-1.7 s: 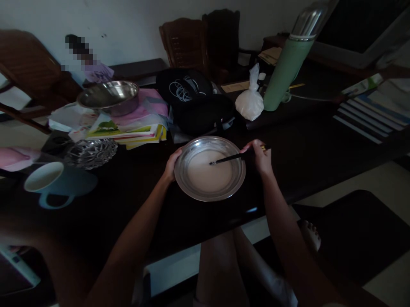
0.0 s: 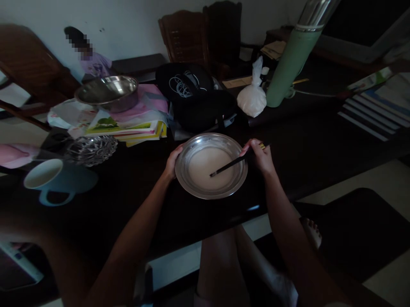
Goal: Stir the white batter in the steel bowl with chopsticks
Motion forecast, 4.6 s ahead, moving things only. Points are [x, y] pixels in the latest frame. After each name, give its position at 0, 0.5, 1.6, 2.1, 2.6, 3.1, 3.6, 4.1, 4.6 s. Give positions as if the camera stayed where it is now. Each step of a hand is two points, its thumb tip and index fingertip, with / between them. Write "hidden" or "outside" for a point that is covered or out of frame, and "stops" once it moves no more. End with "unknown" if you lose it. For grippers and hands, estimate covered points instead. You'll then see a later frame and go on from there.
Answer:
pair of black chopsticks: [238, 160] [239, 160] [235, 155] stops

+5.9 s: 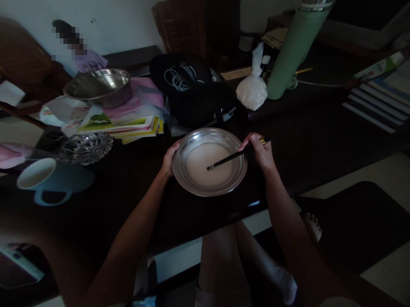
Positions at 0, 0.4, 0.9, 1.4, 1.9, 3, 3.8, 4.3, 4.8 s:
right hand: [251, 134]/[243, 146] [260, 130]/[248, 143] [257, 132]/[247, 144] [258, 130]/[247, 144] [261, 130]/[250, 143] [252, 134]/[243, 146] [259, 130]/[248, 143] [255, 132]/[245, 144] [251, 134]/[243, 146]

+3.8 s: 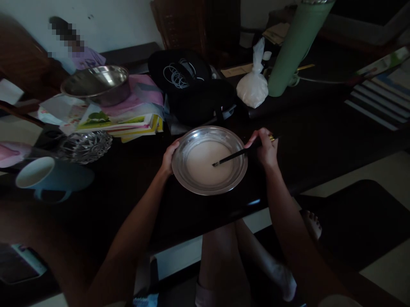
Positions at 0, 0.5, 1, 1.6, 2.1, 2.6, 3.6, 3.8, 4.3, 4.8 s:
right hand: [259, 128]/[248, 141] [256, 130]/[246, 143] [251, 132]/[243, 145] [252, 132]/[243, 143] [256, 129]/[247, 141] [255, 130]/[246, 142] [251, 132]/[242, 143] [254, 129]/[245, 141] stops

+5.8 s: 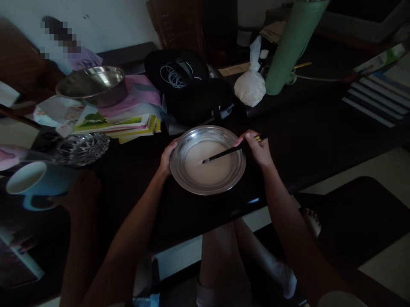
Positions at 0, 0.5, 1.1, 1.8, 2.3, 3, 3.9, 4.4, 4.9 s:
pair of black chopsticks: [234, 150] [235, 147] [242, 149] [234, 148] [236, 145] [237, 152] [234, 151] [232, 148] [235, 146]
right hand: [247, 131]/[240, 143] [249, 130]/[241, 141] [257, 127]/[246, 140] [248, 130]/[240, 142] [251, 128]/[243, 139] [249, 131]/[241, 144] [248, 131]/[239, 141] [245, 131]/[238, 142] [249, 130]/[241, 141]

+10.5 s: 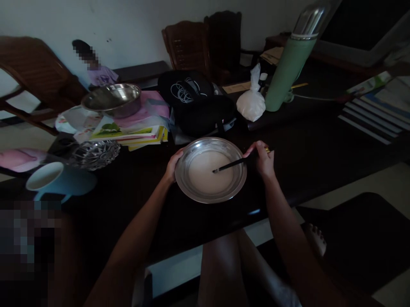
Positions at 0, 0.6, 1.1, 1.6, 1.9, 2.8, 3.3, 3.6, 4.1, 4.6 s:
right hand: [255, 140]/[246, 153] [250, 143]/[242, 153] [254, 141]/[245, 152] [251, 143]/[243, 154] [252, 142]/[244, 152] [247, 144]/[240, 154] [250, 143]/[242, 153] [248, 144]/[241, 154] [251, 142]/[242, 153] [251, 143]/[243, 153]

